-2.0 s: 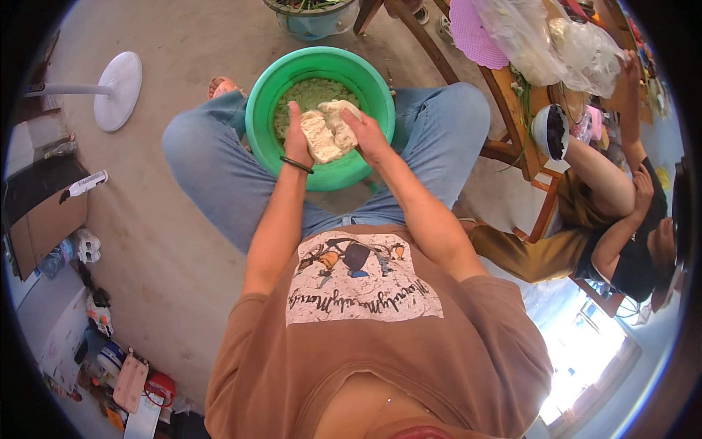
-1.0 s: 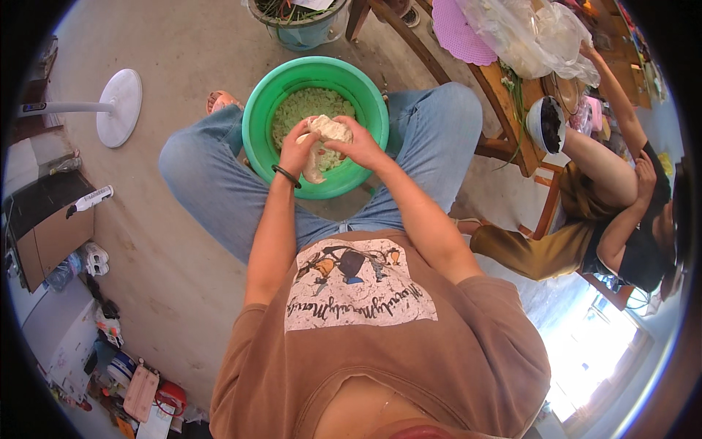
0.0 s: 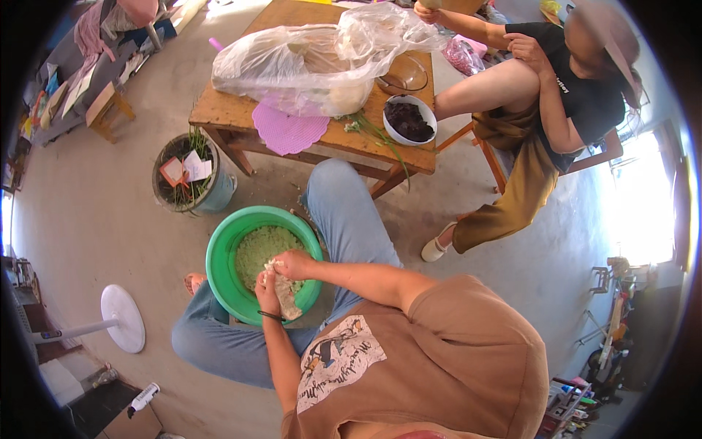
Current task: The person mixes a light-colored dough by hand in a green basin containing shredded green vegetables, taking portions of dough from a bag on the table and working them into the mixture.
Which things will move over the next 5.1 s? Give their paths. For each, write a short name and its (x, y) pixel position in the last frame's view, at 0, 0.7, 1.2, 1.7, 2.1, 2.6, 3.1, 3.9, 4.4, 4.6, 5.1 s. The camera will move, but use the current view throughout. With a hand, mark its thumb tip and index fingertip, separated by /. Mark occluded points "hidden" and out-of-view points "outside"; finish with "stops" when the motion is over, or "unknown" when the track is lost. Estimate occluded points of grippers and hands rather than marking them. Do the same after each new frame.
large torn piece of pale steamed dough: (282, 288) (281, 278) (285, 285) (280, 289) (280, 286) (278, 290) (283, 293) (282, 282) (272, 266) (268, 277) (283, 282)
left hand: (270, 272)/(275, 272) (290, 278)/(273, 263) (274, 272)/(278, 272) (267, 276)/(270, 272) (263, 276)/(266, 275) (258, 269)/(277, 268) (263, 277)/(273, 270) (260, 272)/(264, 266) (279, 273)/(264, 263) (274, 280)/(267, 272) (261, 273)/(264, 268)
right hand: (274, 269)/(275, 266) (279, 266)/(273, 264) (271, 259)/(278, 257) (267, 274)/(268, 273) (265, 275)/(269, 275) (262, 279)/(267, 285) (271, 284)/(263, 277) (266, 256)/(270, 260) (267, 257)/(263, 252) (264, 268)/(263, 268) (276, 264)/(268, 257)

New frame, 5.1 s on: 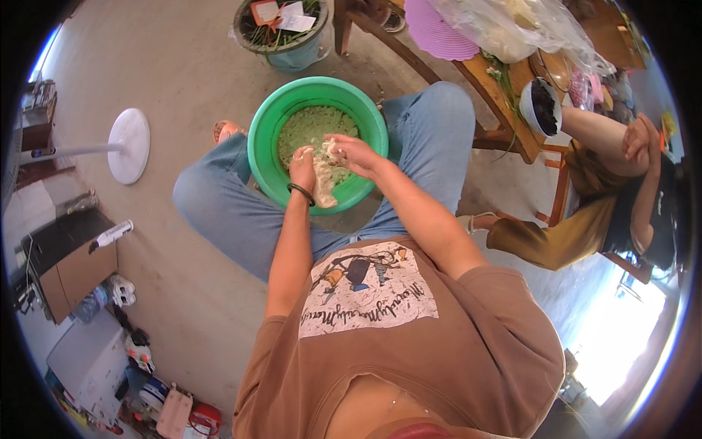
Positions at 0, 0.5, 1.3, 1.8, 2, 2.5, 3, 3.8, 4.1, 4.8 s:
large torn piece of pale steamed dough: (325, 173) (318, 173) (303, 163) (314, 161) (318, 164) (313, 158) (315, 167) (318, 172) (318, 170) (314, 166)
left hand: (307, 153)/(311, 150) (297, 146)/(306, 152) (287, 143)/(298, 159) (304, 147)/(310, 150) (319, 161)/(313, 149) (313, 152)/(316, 149) (300, 152)/(307, 153) (316, 164)/(313, 160) (324, 164)/(326, 163) (300, 160)/(307, 158)
right hand: (330, 152)/(323, 140) (323, 163)/(320, 149) (304, 174)/(314, 165) (315, 157)/(321, 155) (312, 150)/(315, 146) (317, 154)/(311, 138) (319, 161)/(317, 155) (325, 171)/(317, 158) (330, 169)/(327, 165) (322, 170)/(315, 159)

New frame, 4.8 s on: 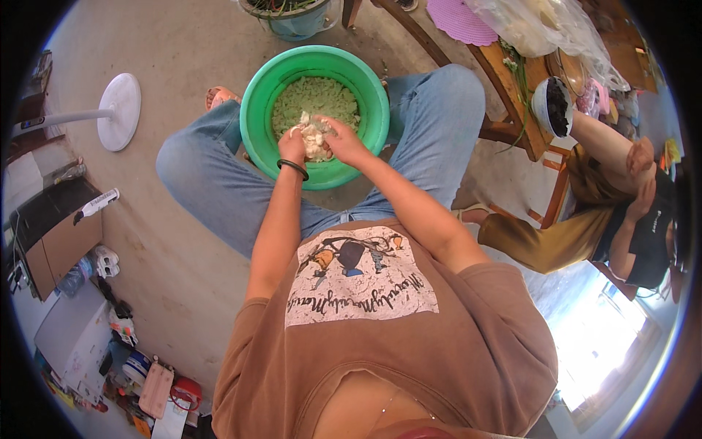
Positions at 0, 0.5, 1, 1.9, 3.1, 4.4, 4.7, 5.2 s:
left hand: (298, 128)/(306, 127) (323, 129)/(325, 124) (312, 124)/(316, 135) (305, 118)/(318, 129) (325, 133)/(324, 125) (278, 117)/(296, 113) (296, 115)/(318, 121) (295, 124)/(300, 126)
right hand: (321, 141)/(315, 129) (321, 139)/(325, 124) (327, 129)/(325, 124) (323, 128)/(320, 121) (328, 127)/(320, 126) (295, 129)/(292, 120) (305, 105)/(301, 108) (370, 49)/(382, 58)

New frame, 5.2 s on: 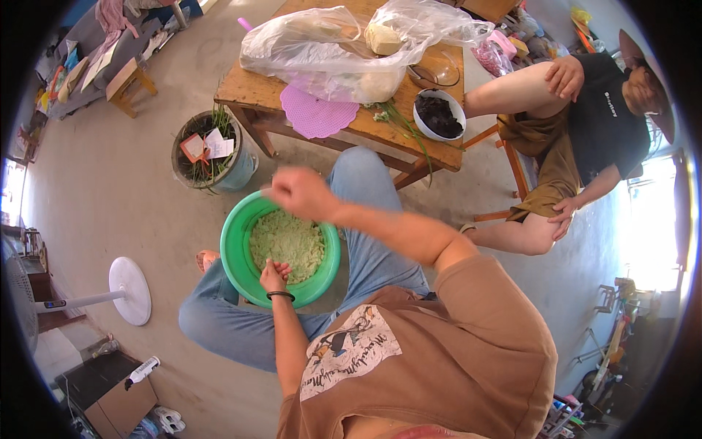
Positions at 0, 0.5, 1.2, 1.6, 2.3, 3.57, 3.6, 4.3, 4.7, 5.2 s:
pale steamed dough bun chunk: (384, 38) (373, 34) (291, 260) (283, 263) (277, 254) (274, 259) (273, 261) (277, 267) (277, 259) (278, 244)
left hand: (269, 260)/(275, 259) (276, 263)/(281, 261) (266, 254)/(277, 248) (260, 253)/(274, 258) (248, 255)/(261, 250) (261, 257)/(273, 254) (259, 258)/(272, 255) (267, 260)/(271, 256) (268, 255)/(273, 243) (284, 252)/(282, 245)
right hand: (270, 194)/(283, 192) (370, 39)/(381, 26) (285, 253)/(286, 252) (278, 272)/(277, 255) (276, 242)/(280, 239) (276, 265)/(269, 251) (276, 271)/(267, 255) (278, 270)/(268, 261) (281, 264)/(272, 250) (283, 245)/(278, 240)

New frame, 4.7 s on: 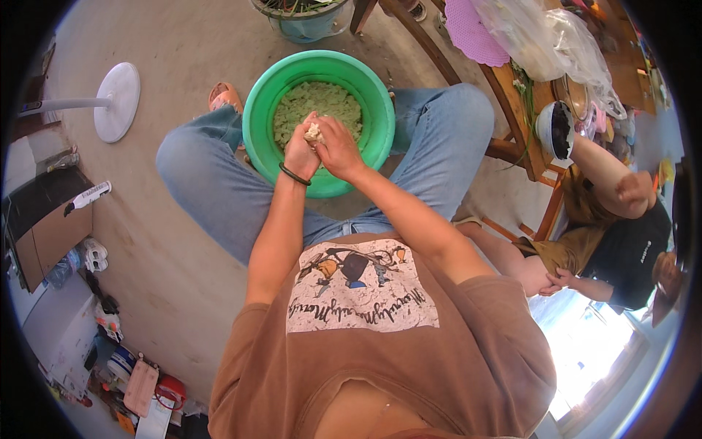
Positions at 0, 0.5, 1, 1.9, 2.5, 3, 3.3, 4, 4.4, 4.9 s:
pale steamed dough bun chunk: (314, 133) (322, 119) (314, 124) (332, 132) (328, 143) hidden hidden hidden (326, 146) (321, 125)
left hand: (307, 123)/(319, 113) (323, 130)/(323, 122) (307, 121)/(315, 131) (307, 130)/(310, 122) (299, 128)/(287, 119) (295, 128)/(283, 125) (308, 126)/(310, 122) (301, 132)/(306, 134) (297, 129)/(292, 126) (305, 122)/(307, 121)
right hand: (317, 141)/(317, 120) (328, 122)/(325, 114) (314, 131)/(317, 128) (330, 131)/(322, 122) (305, 98)/(308, 92) (301, 119)/(306, 112) (311, 136)/(313, 127) (336, 125)/(329, 120) (321, 151)/(330, 122) (320, 146)/(325, 104)

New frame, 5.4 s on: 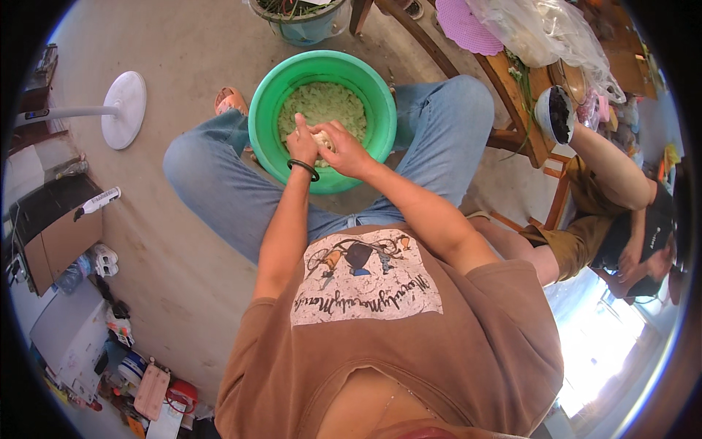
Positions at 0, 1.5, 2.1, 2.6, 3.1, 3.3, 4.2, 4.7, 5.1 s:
pale steamed dough bun chunk: (321, 140) (318, 128) (314, 129) (321, 126) (314, 130) (309, 131) (324, 127) (315, 131) (317, 130)
left hand: (298, 115)/(316, 132) (335, 142)/(312, 112) (321, 126)/(317, 118) (325, 125)/(323, 122) (322, 130)/(321, 124) (319, 132)/(321, 127) (327, 132)/(322, 120) (324, 134)/(320, 127) (323, 130)/(321, 127)
right hand: (321, 149)/(315, 131) (335, 129)/(329, 122) (327, 127)/(318, 121) (335, 125)/(331, 125) (326, 139)/(319, 122) (326, 142)/(324, 132) (340, 135)/(328, 129) (336, 142)/(335, 135) (334, 136)/(331, 129)

